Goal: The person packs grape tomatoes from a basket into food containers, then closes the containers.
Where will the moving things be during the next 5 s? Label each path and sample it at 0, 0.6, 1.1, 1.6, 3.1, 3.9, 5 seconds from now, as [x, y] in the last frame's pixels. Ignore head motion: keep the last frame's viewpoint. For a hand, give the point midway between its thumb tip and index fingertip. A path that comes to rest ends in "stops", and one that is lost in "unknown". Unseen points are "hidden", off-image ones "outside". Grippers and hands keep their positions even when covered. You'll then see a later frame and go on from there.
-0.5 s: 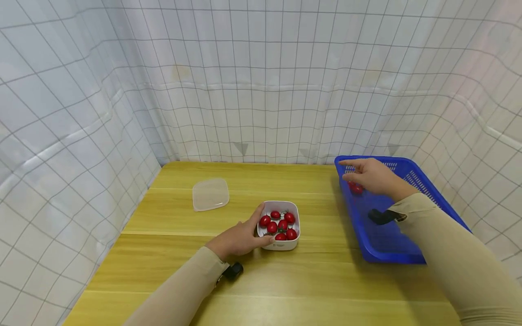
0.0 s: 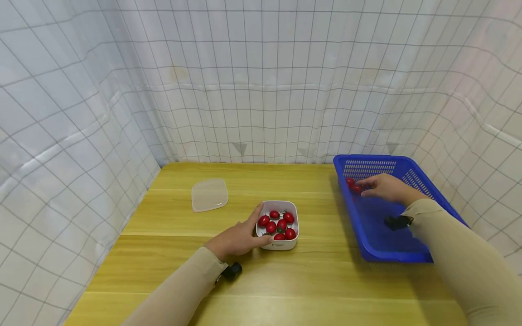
red grape tomato: hidden hidden hidden hidden [354, 190] [354, 195] [336, 178]
right hand: [349, 190] [342, 201] [342, 201] [341, 202] [342, 201] [343, 200] [325, 181]

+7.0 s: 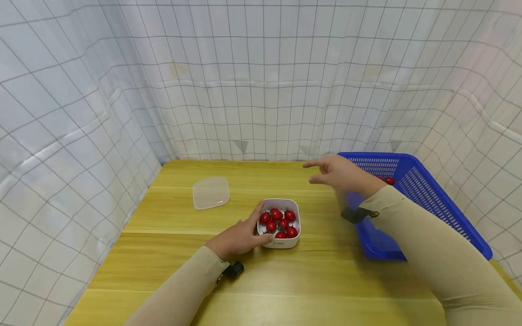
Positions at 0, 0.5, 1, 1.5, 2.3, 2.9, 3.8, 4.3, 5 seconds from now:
right hand: [297, 174] [341, 169] [342, 184] [343, 188] stops

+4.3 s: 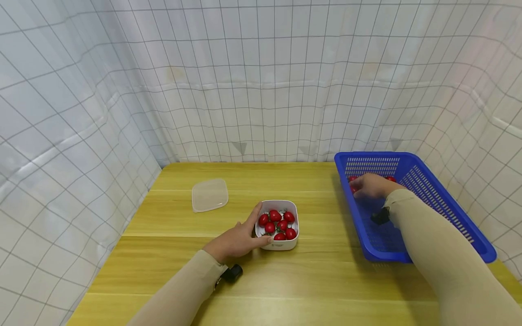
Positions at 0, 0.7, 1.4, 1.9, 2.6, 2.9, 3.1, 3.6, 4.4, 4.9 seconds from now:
red grape tomato: [354, 189] [354, 187] [343, 164] [297, 189] [278, 209] [276, 232] stops
right hand: [343, 191] [343, 189] [331, 166] [286, 192] [269, 210] [269, 212] [272, 202] [332, 161] [380, 176] [383, 181]

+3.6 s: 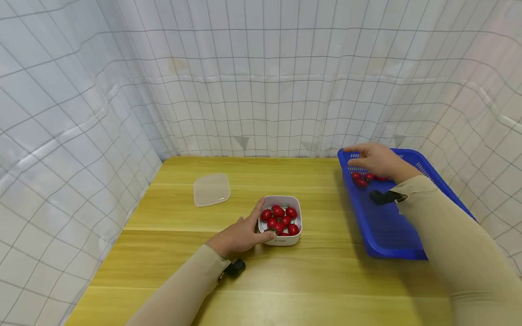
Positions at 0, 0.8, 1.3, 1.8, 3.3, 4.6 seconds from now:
red grape tomato: [393, 178] [393, 178] [396, 176] hidden [388, 190] [385, 190]
right hand: [336, 158] [383, 174] [386, 179] unknown

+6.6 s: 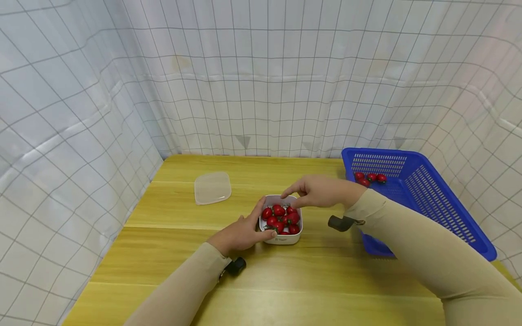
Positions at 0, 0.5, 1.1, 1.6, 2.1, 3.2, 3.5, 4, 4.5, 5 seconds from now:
red grape tomato: [381, 178] [381, 178] [381, 178] [381, 178] [381, 178] [382, 180] [380, 181] [377, 185] [377, 189] [376, 190]
right hand: [278, 203] [309, 170] [363, 157] [373, 169] [375, 176] [374, 183] [372, 183] [370, 186] [368, 190] [368, 192]

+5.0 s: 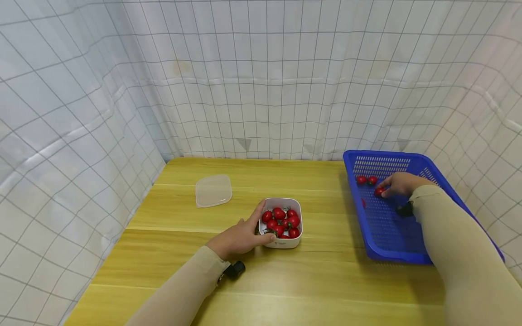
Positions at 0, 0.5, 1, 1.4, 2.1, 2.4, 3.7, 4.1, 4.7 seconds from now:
red grape tomato: [379, 192] [380, 192] [380, 192] [380, 192] [380, 192] [380, 191] [314, 184] [293, 203] [288, 209]

